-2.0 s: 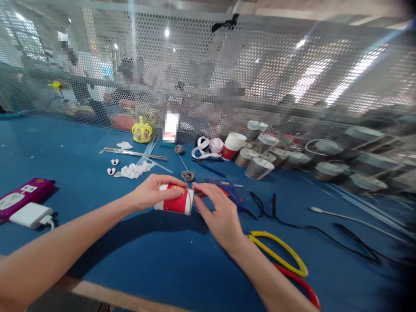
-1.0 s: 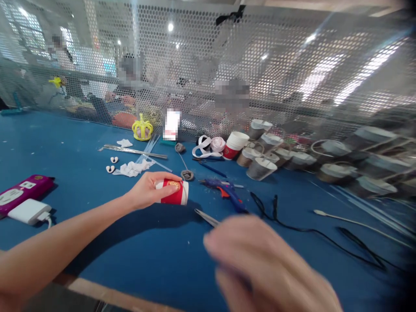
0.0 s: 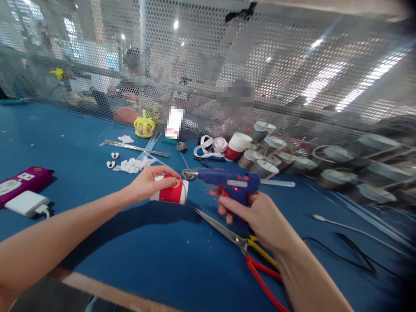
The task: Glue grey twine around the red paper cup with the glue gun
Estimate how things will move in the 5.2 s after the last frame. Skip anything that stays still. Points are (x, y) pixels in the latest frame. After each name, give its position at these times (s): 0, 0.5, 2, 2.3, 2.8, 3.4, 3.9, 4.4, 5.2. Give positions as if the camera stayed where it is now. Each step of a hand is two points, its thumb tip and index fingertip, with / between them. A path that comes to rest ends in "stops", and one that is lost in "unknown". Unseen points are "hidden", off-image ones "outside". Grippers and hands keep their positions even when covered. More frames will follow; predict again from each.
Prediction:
blue glue gun: (233, 185) (239, 195) (236, 199) (239, 195) stops
right hand: (218, 194)/(217, 198) (220, 205)/(229, 218) (221, 207)/(228, 217) (221, 206)/(236, 223) (221, 206)/(232, 219) (220, 204)/(226, 215) (220, 207)/(227, 219) (221, 209)/(238, 229) (221, 206)/(231, 221)

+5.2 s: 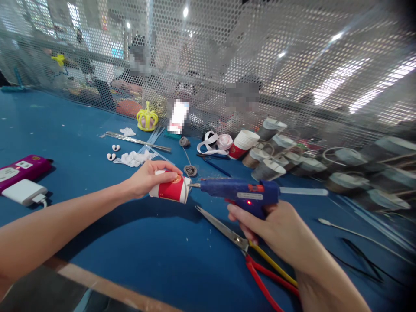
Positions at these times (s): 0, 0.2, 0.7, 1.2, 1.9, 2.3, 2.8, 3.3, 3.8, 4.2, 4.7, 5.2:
blue glue gun: (246, 193) (246, 191) (248, 189) (251, 190) (249, 190) (252, 189) (248, 191) (248, 190) (246, 187) (243, 186) (244, 184) (245, 189)
right hand: (225, 205)/(234, 221) (225, 203)/(235, 220) (227, 200)/(234, 217) (230, 202)/(241, 224) (228, 199)/(234, 217) (229, 201)/(231, 214) (226, 201)/(230, 216) (226, 201)/(229, 215) (226, 196)/(227, 212) (227, 195)/(228, 213) (229, 194)/(230, 212) (228, 201)/(231, 219)

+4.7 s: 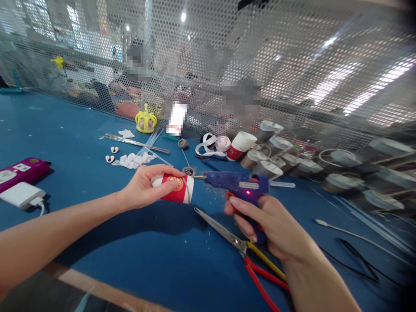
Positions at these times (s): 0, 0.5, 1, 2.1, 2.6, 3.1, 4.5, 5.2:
red paper cup: (176, 189) (173, 188) (177, 191) (175, 188) (173, 187) (173, 187) (177, 194) (185, 214)
blue glue gun: (242, 185) (243, 191) (243, 186) (244, 188) (244, 192) (244, 191) (233, 186) (243, 196)
grey twine: (188, 181) (186, 180) (189, 182) (187, 180) (185, 179) (185, 179) (189, 184) (193, 195)
left hand: (179, 184)/(183, 180) (178, 178)/(181, 177) (176, 190)/(183, 182) (179, 181)/(183, 178) (179, 176)/(180, 175) (178, 176)/(180, 175) (178, 190)/(183, 185) (184, 222)/(193, 217)
right hand: (227, 196)/(228, 214) (226, 203)/(230, 220) (226, 196)/(227, 214) (227, 197)/(229, 215) (224, 204)/(228, 220) (225, 201)/(228, 218) (229, 186)/(237, 201) (195, 195)/(183, 199)

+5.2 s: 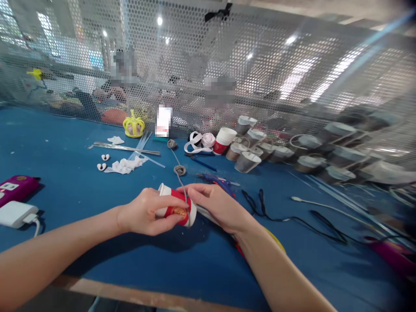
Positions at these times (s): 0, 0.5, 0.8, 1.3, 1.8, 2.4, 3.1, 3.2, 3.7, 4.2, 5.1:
red paper cup: (178, 207) (177, 209) (176, 209) (176, 211) (177, 212) (176, 210) (176, 209) (176, 209) (173, 205) (176, 208) (180, 192)
grey twine: (183, 190) (195, 197) (197, 196) (196, 196) (194, 197) (191, 192) (190, 192) (190, 192) (187, 189) (188, 191) (197, 191)
left hand: (178, 215)/(186, 209) (178, 205)/(183, 200) (180, 201)/(182, 199) (181, 206)/(183, 202) (181, 207)/(184, 203) (179, 205)/(182, 201) (178, 205)/(182, 200) (178, 205)/(182, 199) (180, 194)/(180, 190) (178, 203)/(183, 197) (179, 215)/(191, 200)
right hand: (185, 189)/(176, 195) (196, 184)/(196, 188) (200, 181)/(200, 185) (196, 181)/(197, 187) (193, 184)/(194, 190) (190, 186)/(192, 192) (189, 187)/(192, 193) (188, 188)/(191, 193) (185, 189)/(188, 194) (186, 190)/(190, 194) (196, 185)/(197, 194)

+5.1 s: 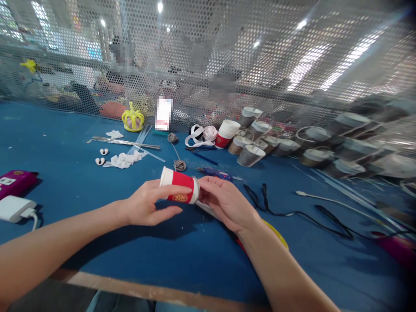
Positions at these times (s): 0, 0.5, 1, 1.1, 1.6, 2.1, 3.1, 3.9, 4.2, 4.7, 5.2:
red paper cup: (179, 186) (176, 193) (175, 197) (174, 196) (168, 189) (166, 186) (163, 185) (164, 185) (165, 186) stops
blue glue gun: (221, 175) (221, 175) (221, 175) (221, 175) (221, 178) (232, 157) (229, 192) (230, 192) (231, 190) (232, 188) (231, 186)
grey twine: (197, 185) (190, 184) (186, 190) (185, 190) (179, 183) (177, 179) (173, 175) (174, 175) stops
left hand: (178, 210)/(190, 194) (181, 191)/(184, 183) (180, 192)/(183, 188) (180, 190)/(183, 187) (174, 177)/(175, 178) (173, 172)/(172, 174) (171, 169)/(169, 171) (170, 171)/(170, 172) (172, 173)/(172, 174) stops
right hand: (196, 179)/(197, 188) (204, 175)/(195, 180) (203, 176)/(181, 179) (207, 173)/(185, 176) (226, 181)/(234, 187) (227, 172)/(229, 168) (212, 204)/(218, 219) (220, 213)/(215, 207) (220, 211)/(213, 208) (216, 203)/(225, 217) (212, 197)/(229, 218)

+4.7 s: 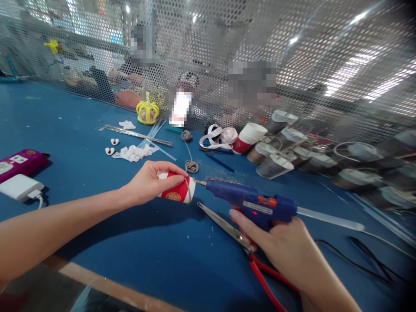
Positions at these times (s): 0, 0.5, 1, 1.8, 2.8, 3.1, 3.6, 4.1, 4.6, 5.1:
left hand: (184, 178)/(186, 178) (185, 179)/(187, 179) (185, 177)/(186, 176) (182, 170)/(182, 170) (184, 169)/(182, 170) (185, 172)/(184, 172) (184, 174)/(185, 175) (184, 175)/(186, 176) (184, 171)/(183, 171) (185, 174)/(185, 175)
right hand: (232, 217)/(240, 235) (228, 210)/(246, 239) (228, 207)/(245, 239) (226, 213)/(246, 242) (227, 212)/(249, 248) (227, 211)/(242, 237) (231, 207)/(239, 229) (227, 210)/(237, 231) (226, 214)/(241, 240) (230, 207)/(236, 226)

